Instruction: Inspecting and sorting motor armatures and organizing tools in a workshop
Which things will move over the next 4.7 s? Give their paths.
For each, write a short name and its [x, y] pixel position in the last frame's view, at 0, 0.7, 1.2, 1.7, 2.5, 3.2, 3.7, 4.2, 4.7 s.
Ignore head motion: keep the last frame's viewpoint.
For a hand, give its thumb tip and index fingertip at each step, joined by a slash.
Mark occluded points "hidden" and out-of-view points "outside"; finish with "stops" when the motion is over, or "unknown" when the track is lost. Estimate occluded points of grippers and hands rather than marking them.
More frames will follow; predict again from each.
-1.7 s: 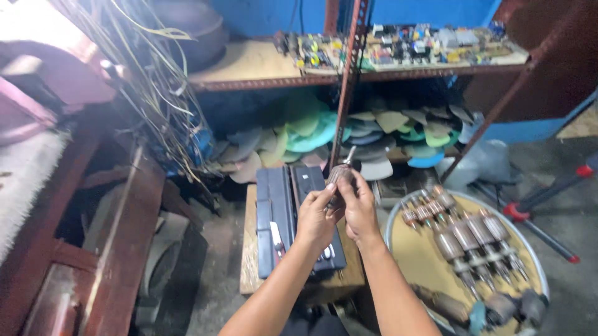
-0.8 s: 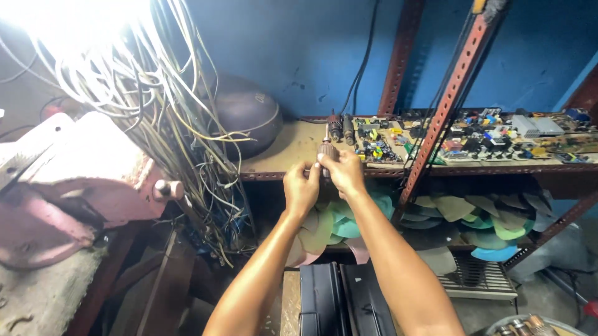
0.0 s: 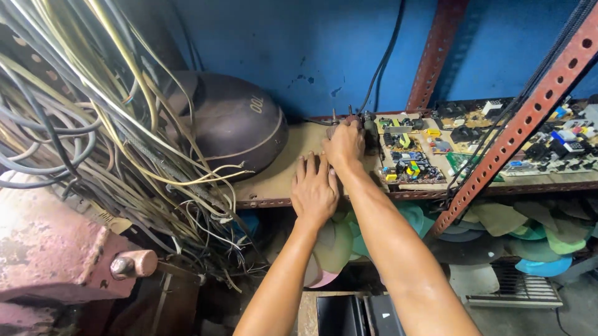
left hand: [333, 170]/[325, 153] [336, 173]/[325, 154] [333, 175]/[322, 155] [338, 176]/[329, 156] outside outside outside outside outside
right hand: [328, 141]/[346, 126] [332, 133]/[346, 123] [340, 122]/[343, 123] [338, 153]/[349, 146] outside outside outside outside outside

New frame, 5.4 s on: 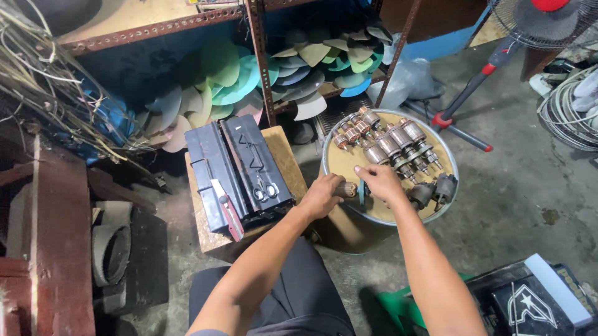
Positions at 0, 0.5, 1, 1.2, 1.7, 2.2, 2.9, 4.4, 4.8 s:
motor armature with teal fan: [347, 189] [307, 194] [254, 227] [231, 231] [205, 249] [210, 234] [174, 84] outside outside
left hand: [341, 203]/[345, 181] [305, 213]/[302, 189] [268, 241]/[253, 225] [248, 238]/[234, 232] [219, 249]/[207, 249] [226, 233]/[216, 236] [189, 88]/[183, 92] outside/[133, 6] outside/[142, 6]
right hand: [357, 172]/[360, 177] [314, 190]/[319, 171] [247, 215]/[258, 180] [233, 222]/[251, 184] [218, 265]/[219, 234] [221, 266]/[225, 228] [179, 99]/[181, 87] [158, 3]/outside outside

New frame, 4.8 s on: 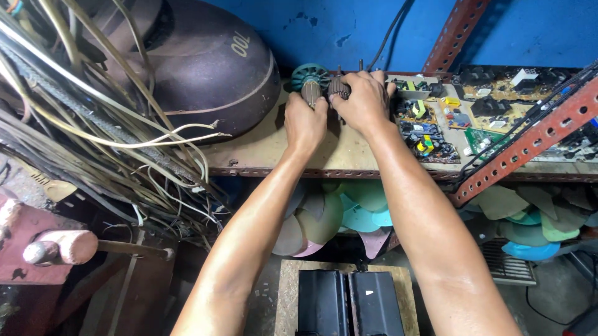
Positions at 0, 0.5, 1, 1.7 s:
motor armature with teal fan: [311, 91] [319, 81] [321, 77] [314, 90]
left hand: [322, 101]/[304, 99] [323, 93]/[311, 86] [328, 98]/[322, 81] [330, 140]/[322, 121]
right hand: [335, 98]/[342, 83] [337, 100]/[339, 86] [335, 101]/[340, 79] [336, 130]/[344, 97]

